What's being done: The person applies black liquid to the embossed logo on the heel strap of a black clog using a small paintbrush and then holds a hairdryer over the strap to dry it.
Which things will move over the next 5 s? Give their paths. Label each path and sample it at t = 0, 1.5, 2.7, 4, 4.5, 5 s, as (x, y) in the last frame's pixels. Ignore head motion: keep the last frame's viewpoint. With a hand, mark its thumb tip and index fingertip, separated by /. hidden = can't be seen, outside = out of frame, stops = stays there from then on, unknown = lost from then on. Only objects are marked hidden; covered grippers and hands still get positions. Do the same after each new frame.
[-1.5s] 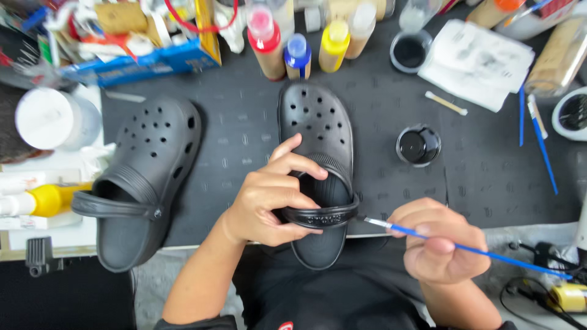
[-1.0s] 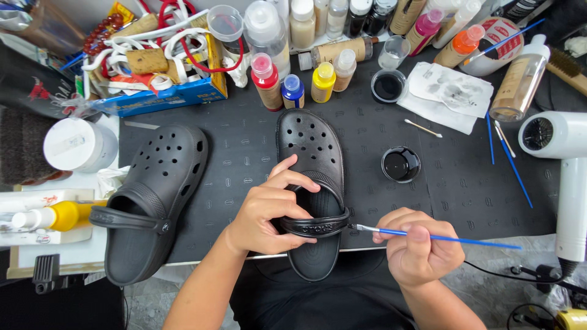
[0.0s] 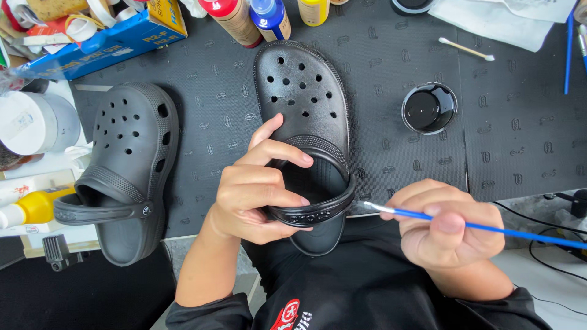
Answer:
small blue-handled paintbrush: (470, 225) (425, 236) (458, 199) (459, 199) (440, 211) (446, 196)
left hand: (312, 223)/(303, 204) (314, 222)/(304, 198) (313, 213)/(296, 202) (311, 219)/(296, 202) (322, 214)/(297, 202) (322, 208)/(297, 206)
right hand: (459, 217)/(446, 207) (441, 253)/(444, 222) (476, 202)/(449, 191) (437, 195)/(424, 186) (420, 205)/(417, 194) (426, 193)/(413, 187)

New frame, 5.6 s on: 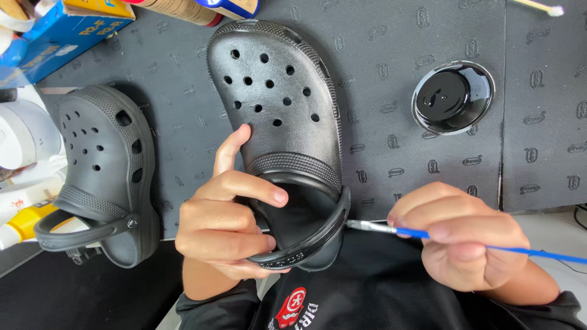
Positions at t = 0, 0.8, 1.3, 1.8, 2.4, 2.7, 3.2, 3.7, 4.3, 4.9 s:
small blue-handled paintbrush: (470, 244) (449, 274) (418, 311) (410, 325) (413, 325) outside (427, 327) (425, 325) outside outside
left hand: (292, 267)/(270, 241) (289, 263)/(267, 242) (286, 261)/(267, 242) (294, 258)/(272, 241) stops
right hand: (478, 247)/(447, 224) (428, 278)/(408, 247) (406, 321)/(390, 275) outside/(423, 305) outside/(417, 288) outside/(420, 304) outside/(431, 298) outside/(429, 297) outside/(414, 312) outside/(375, 329)

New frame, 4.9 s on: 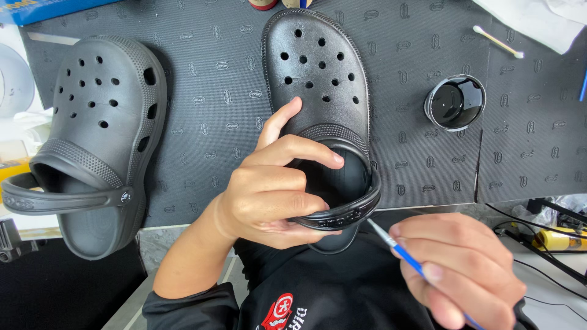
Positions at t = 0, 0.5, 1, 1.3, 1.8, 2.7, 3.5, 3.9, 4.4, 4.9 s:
small blue-handled paintbrush: (436, 285) (431, 287) (483, 226) (478, 215) (475, 225) (469, 250) (436, 285) (389, 289) (393, 298) (424, 291)
right hand: (442, 313)/(444, 264) (429, 289)/(436, 269) (510, 240)/(479, 213) (496, 220)/(459, 204) (512, 240)/(485, 210) (506, 278)/(481, 227) (461, 325)/(454, 273) (390, 299)/(399, 280) (374, 273)/(400, 286) (407, 296)/(425, 276)

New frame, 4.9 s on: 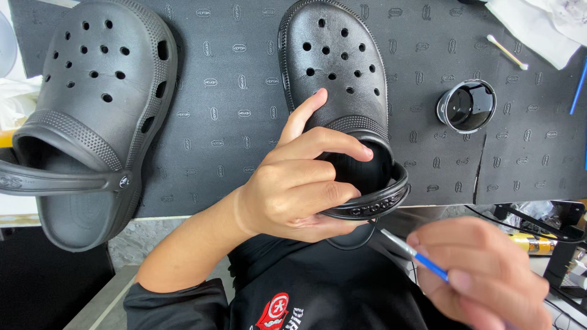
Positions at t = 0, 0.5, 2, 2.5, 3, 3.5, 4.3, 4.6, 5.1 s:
small blue-handled paintbrush: (454, 281) (485, 251) (496, 246) (489, 262) (478, 276) (464, 283) (485, 274) (503, 263) (503, 267)
right hand: (438, 287)/(452, 267) (548, 286)/(503, 238) (524, 265)/(506, 229) (536, 294)/(496, 239) (516, 307)/(475, 255) (462, 294)/(464, 258) (506, 294)/(475, 242) (515, 279)/(494, 234) (509, 280)/(479, 232)

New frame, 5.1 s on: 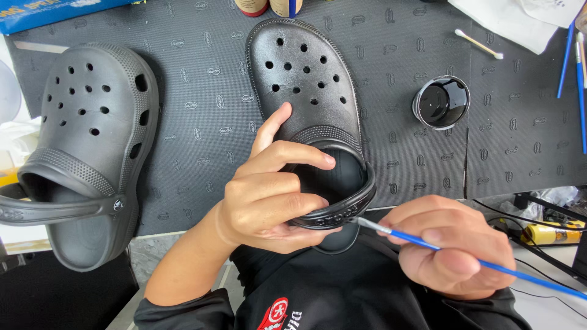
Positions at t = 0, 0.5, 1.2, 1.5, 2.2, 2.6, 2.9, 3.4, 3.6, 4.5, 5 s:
small blue-handled paintbrush: (468, 259) (451, 277) (389, 283) (399, 284) (390, 293) (391, 293) (380, 296) (401, 291) (436, 289) (468, 218) (440, 239)
left hand: (341, 222)/(322, 209) (337, 228)/(321, 204) (328, 228)/(316, 204) (329, 225)/(317, 204) (329, 221)/(317, 204) (329, 220)/(316, 205) (327, 222)/(314, 205) (328, 218)/(314, 207) (325, 217)/(316, 205) (330, 225)/(311, 213) (333, 225)/(315, 213)
right hand: (470, 273)/(447, 226) (490, 311)/(455, 255) (381, 285)/(403, 268) (364, 254)/(407, 271) (358, 261)/(392, 275) (361, 260)/(394, 275) (353, 265)/(378, 281) (412, 310)/(415, 268) (456, 325)/(443, 264) (467, 223)/(444, 202) (428, 247)/(410, 212)

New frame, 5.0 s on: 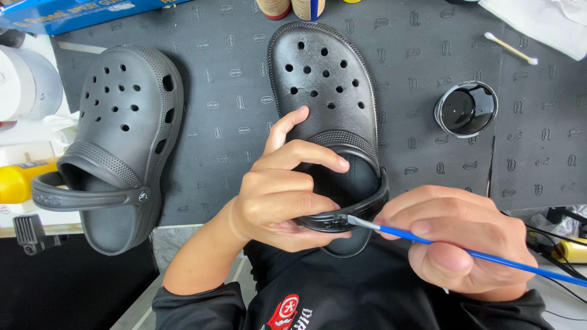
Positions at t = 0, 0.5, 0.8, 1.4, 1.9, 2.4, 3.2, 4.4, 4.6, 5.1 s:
small blue-handled paintbrush: (463, 250) (482, 248) (467, 250) (490, 219) (471, 268) (473, 269) (472, 276) (420, 292) (458, 282) (479, 266)
right hand: (448, 257)/(432, 218) (516, 276)/(483, 222) (439, 257)/(432, 218) (499, 232)/(483, 201) (487, 285)/(454, 239) (488, 284)/(459, 239) (491, 295)/(458, 249) (424, 299)/(429, 273) (478, 307)/(460, 267) (477, 275)/(462, 236)

